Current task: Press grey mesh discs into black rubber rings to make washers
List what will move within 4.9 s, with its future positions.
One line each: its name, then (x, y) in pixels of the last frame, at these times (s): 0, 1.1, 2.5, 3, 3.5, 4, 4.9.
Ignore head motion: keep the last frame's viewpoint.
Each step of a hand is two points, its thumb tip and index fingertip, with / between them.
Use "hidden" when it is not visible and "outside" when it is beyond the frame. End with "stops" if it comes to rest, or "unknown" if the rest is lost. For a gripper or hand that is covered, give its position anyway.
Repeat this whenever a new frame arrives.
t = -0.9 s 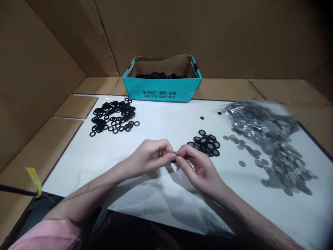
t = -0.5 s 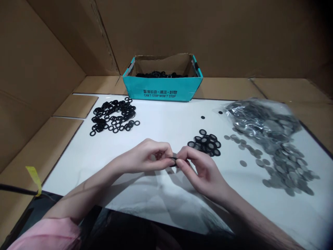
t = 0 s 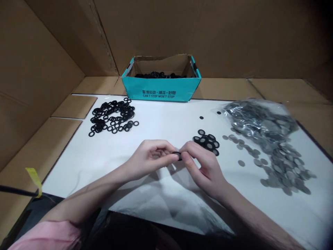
left hand: (179, 158)/(177, 160) (183, 162)/(174, 162) (180, 168)/(171, 164) (184, 165)/(179, 156) (182, 162)/(176, 156) (181, 160)/(173, 161) (186, 169)/(177, 158)

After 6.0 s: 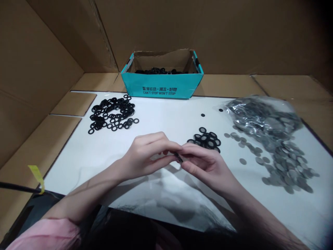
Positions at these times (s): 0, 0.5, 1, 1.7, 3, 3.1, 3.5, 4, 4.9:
black rubber ring: hidden hidden hidden hidden hidden hidden (106, 107) (104, 107) (175, 154)
grey mesh disc: hidden hidden hidden hidden hidden hidden hidden (279, 145) (176, 153)
left hand: (176, 157)/(183, 151) (182, 156)/(182, 158) (183, 162)/(182, 162) (180, 148)/(185, 162) (110, 112)/(111, 108) (109, 112)/(111, 109) (105, 111)/(107, 106) (104, 111)/(107, 108) (177, 157)/(175, 155)
right hand: (181, 161)/(174, 156) (183, 158)/(175, 146) (184, 162)/(178, 151) (181, 161)/(178, 150) (263, 161)/(262, 156) (265, 161)/(264, 159) unknown

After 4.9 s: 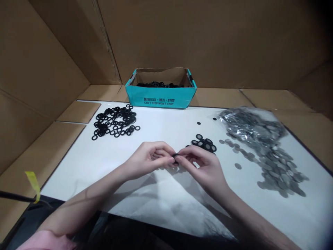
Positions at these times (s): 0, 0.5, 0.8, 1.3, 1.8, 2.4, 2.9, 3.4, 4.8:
black rubber ring: (175, 158) (177, 166) (176, 169) (176, 164) (173, 165) (174, 164) (177, 160) (180, 159) (179, 161)
grey mesh disc: (176, 156) (177, 163) (177, 164) (176, 162) (174, 164) (174, 164) (177, 161) (180, 159) (179, 161)
left hand: (176, 160)/(175, 158) (180, 165)/(173, 166) (181, 171)/(172, 172) (179, 165)/(174, 167) (178, 169)/(173, 170) (179, 171)/(174, 169) (183, 163)/(176, 162) (188, 173)/(178, 165) (180, 167)/(184, 159)
right hand: (176, 157)/(178, 160) (179, 161)/(184, 174) (179, 163)/(185, 176) (180, 161)/(183, 174) (178, 164)/(182, 175) (178, 162)/(182, 173) (182, 156)/(186, 169) (184, 154)/(186, 166) (180, 161)/(172, 162)

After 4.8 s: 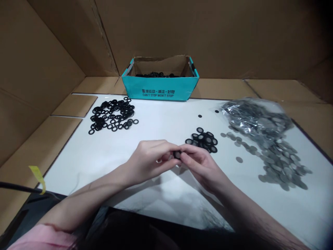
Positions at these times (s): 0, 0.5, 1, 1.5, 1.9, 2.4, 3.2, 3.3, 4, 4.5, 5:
black rubber ring: (177, 155) (208, 139) hidden hidden hidden hidden hidden hidden hidden hidden hidden
grey mesh disc: (177, 155) (208, 139) hidden hidden hidden hidden hidden hidden hidden hidden hidden
black rubber ring: hidden hidden hidden (106, 112) (113, 107) (166, 145) (172, 153) (172, 153) (172, 156) stops
grey mesh disc: hidden hidden hidden (262, 157) (276, 144) (177, 148) (172, 149) (172, 149) (171, 154) stops
left hand: (179, 161)/(183, 153) (136, 117)/(134, 110) (112, 115)/(111, 112) (109, 114)/(108, 114) (113, 110)/(113, 107) (166, 145)/(162, 146) (174, 151)/(170, 153) (174, 152)/(168, 153) (172, 151)/(168, 157) (173, 151)/(165, 159) (173, 158)/(164, 162)
right hand: (179, 154)/(170, 156) (207, 142)/(206, 134) (258, 161)/(261, 152) (263, 161)/(264, 160) (282, 151)/(279, 147) (180, 146)/(181, 150) (174, 147)/(176, 159) (174, 149)/(175, 160) (175, 149)/(180, 163) (174, 151)/(179, 165) (174, 153)/(178, 166)

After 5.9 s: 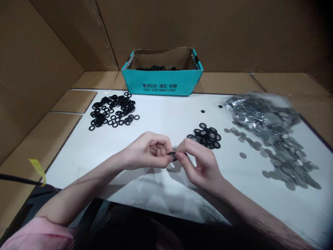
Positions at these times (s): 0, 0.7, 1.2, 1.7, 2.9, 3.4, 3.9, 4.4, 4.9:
black rubber ring: (172, 156) (172, 153) (174, 149) (173, 151) (175, 148) (176, 148) (177, 150) stops
grey mesh disc: (174, 151) (172, 151) hidden hidden hidden hidden hidden (180, 148) hidden
left hand: (175, 165)/(170, 160) (176, 161)/(170, 158) (178, 152)/(173, 154) (177, 157)/(170, 155) (178, 151)/(173, 151) (181, 150)/(174, 153) (180, 153)/(175, 154) (184, 156)/(178, 150) (181, 154)/(178, 157)
right hand: (178, 153)/(180, 163) (179, 150)/(180, 161) (179, 148)/(180, 158) (178, 150)/(180, 160) (182, 146)/(183, 157) (182, 146)/(183, 157) (182, 148)/(183, 158) (183, 142)/(182, 153) (184, 151)/(182, 160)

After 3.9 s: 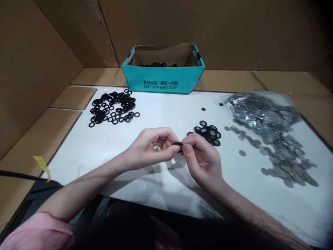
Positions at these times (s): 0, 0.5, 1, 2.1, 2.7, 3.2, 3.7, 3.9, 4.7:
left hand: (181, 149)/(176, 150) (185, 152)/(178, 146) (181, 150)/(178, 153) (187, 159)/(184, 147) (182, 150)/(182, 148) (180, 153)/(180, 143) (181, 150)/(175, 154) (180, 145)/(174, 151) (175, 141)/(174, 147)
right hand: (183, 144)/(184, 155) (184, 139)/(182, 150) (184, 148)/(182, 156) (182, 139)/(182, 154) (182, 141)/(181, 156) (181, 145)/(182, 150) (182, 147)/(185, 154) (181, 146)/(184, 149) (179, 145)/(181, 147)

